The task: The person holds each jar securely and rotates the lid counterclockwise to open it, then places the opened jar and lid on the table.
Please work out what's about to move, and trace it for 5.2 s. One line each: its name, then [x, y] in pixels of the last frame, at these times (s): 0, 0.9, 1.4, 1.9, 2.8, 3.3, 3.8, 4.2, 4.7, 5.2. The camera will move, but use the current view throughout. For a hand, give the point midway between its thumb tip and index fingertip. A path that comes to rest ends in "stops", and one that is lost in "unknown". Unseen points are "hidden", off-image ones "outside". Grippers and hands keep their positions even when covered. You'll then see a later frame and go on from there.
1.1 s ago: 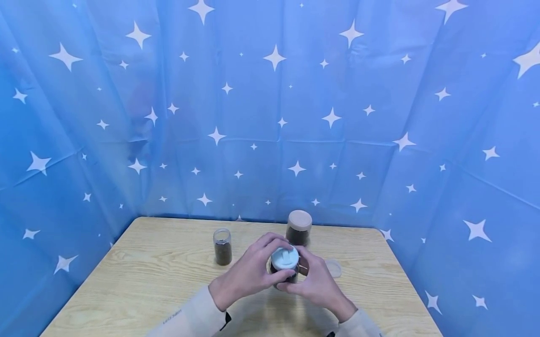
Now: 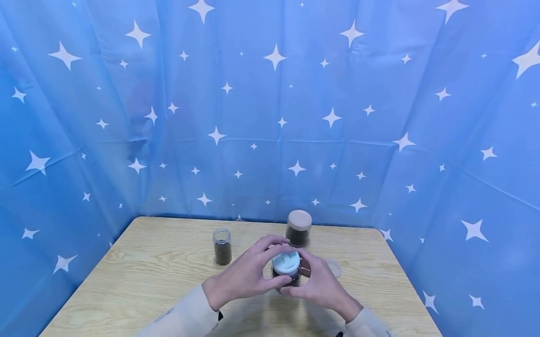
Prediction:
light blue lid: [286, 261] [286, 259] [286, 257] [284, 254] [284, 253] [284, 252] [284, 247] [278, 243] [271, 241] [270, 247]
small round glass jar with dark contents: [287, 276] [287, 275] [287, 273] [286, 270] [286, 271] [286, 270] [287, 269] [289, 267] [295, 263] [299, 262]
left hand: [299, 267] [298, 266] [299, 262] [298, 258] [298, 257] [298, 256] [298, 251] [292, 245] [284, 243] [282, 247]
right hand: [288, 270] [288, 269] [287, 267] [286, 264] [286, 263] [286, 263] [289, 263] [291, 262] [298, 261] [301, 259]

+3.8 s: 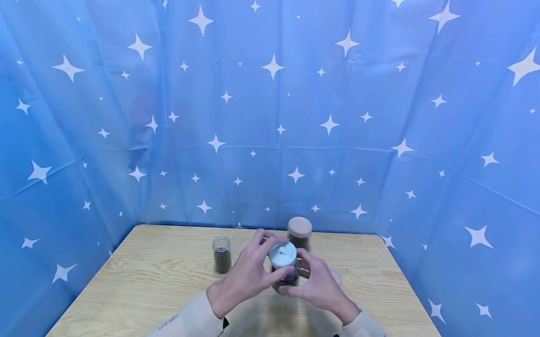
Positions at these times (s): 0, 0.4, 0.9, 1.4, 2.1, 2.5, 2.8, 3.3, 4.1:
light blue lid: [283, 254] [277, 249] [270, 248] [269, 254] [269, 262] stops
small round glass jar with dark contents: [287, 276] [288, 274] [294, 270] [298, 269] [299, 265] stops
left hand: [297, 258] [291, 252] [284, 250] [281, 254] [279, 262] stops
right hand: [288, 270] [291, 269] [297, 268] [301, 266] stops

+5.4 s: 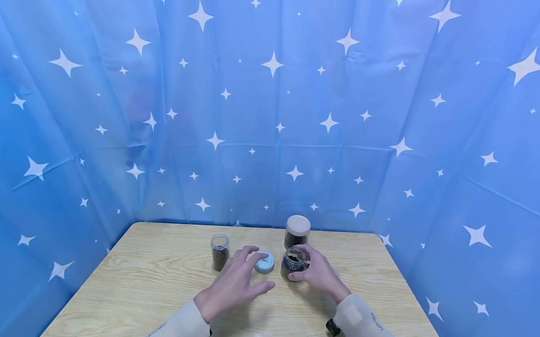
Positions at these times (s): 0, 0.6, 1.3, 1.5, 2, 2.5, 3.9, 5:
beige lid: [298, 224] [298, 224] [298, 224] [298, 224] [298, 224] [298, 224] [300, 227] [320, 227]
large wide jar with dark contents: [296, 240] [296, 240] [296, 240] [296, 240] [296, 240] [296, 240] [297, 240] [317, 244]
left hand: [277, 270] [282, 266] [288, 267] [289, 266] [296, 267] [301, 266] [311, 273] [315, 276]
right hand: [298, 262] [300, 259] [313, 246] [314, 243] [316, 237] [313, 234] [306, 234] [326, 234]

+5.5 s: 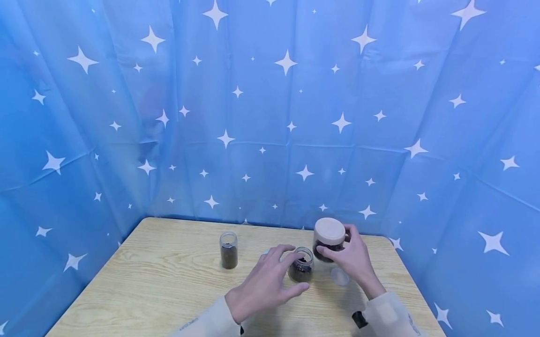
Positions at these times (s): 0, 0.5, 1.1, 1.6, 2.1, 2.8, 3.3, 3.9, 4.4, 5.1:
beige lid: [330, 230] [322, 237] [306, 247] [295, 255] [290, 260] [287, 264] [287, 264] stops
large wide jar with dark contents: [327, 249] [319, 257] [304, 270] [295, 279] [290, 282] [288, 285] [288, 284] stops
left hand: [314, 270] [301, 265] [290, 259] [285, 259] [292, 262] [301, 267] [301, 266] [304, 265] stops
right hand: [335, 237] [326, 244] [311, 253] [300, 262] [294, 267] stops

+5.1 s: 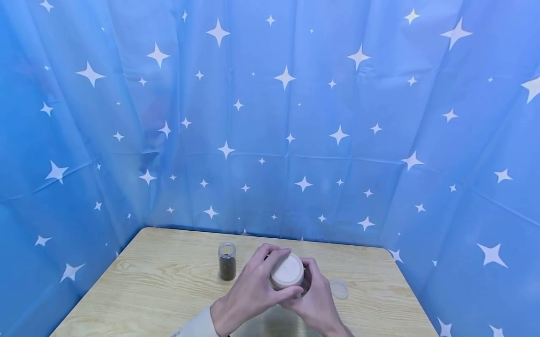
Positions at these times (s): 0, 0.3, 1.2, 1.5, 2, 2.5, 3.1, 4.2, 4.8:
beige lid: [287, 270] [287, 271] [286, 278] [287, 279] [286, 281] [284, 285] [288, 294] [286, 290] [286, 286]
large wide jar with dark contents: [288, 291] [288, 292] [287, 299] [288, 300] [287, 303] [285, 307] [290, 315] [288, 313] [286, 309]
left hand: [303, 271] [303, 272] [306, 286] [309, 288] [310, 287] [309, 288] [308, 299] [307, 296] [307, 291]
right hand: [290, 279] [290, 279] [288, 282] [288, 283] [288, 290] [285, 292] [290, 294] [288, 296] [286, 291]

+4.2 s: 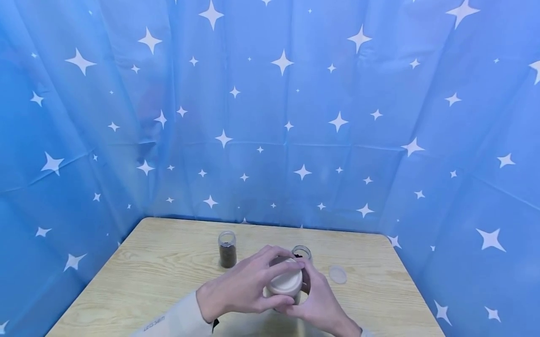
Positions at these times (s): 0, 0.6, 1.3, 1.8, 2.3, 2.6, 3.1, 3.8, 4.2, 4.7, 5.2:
left hand: [305, 284] [305, 279] [303, 280] [302, 293] [297, 296] [299, 295] [304, 290] [304, 279] [307, 280] [309, 282] [308, 295]

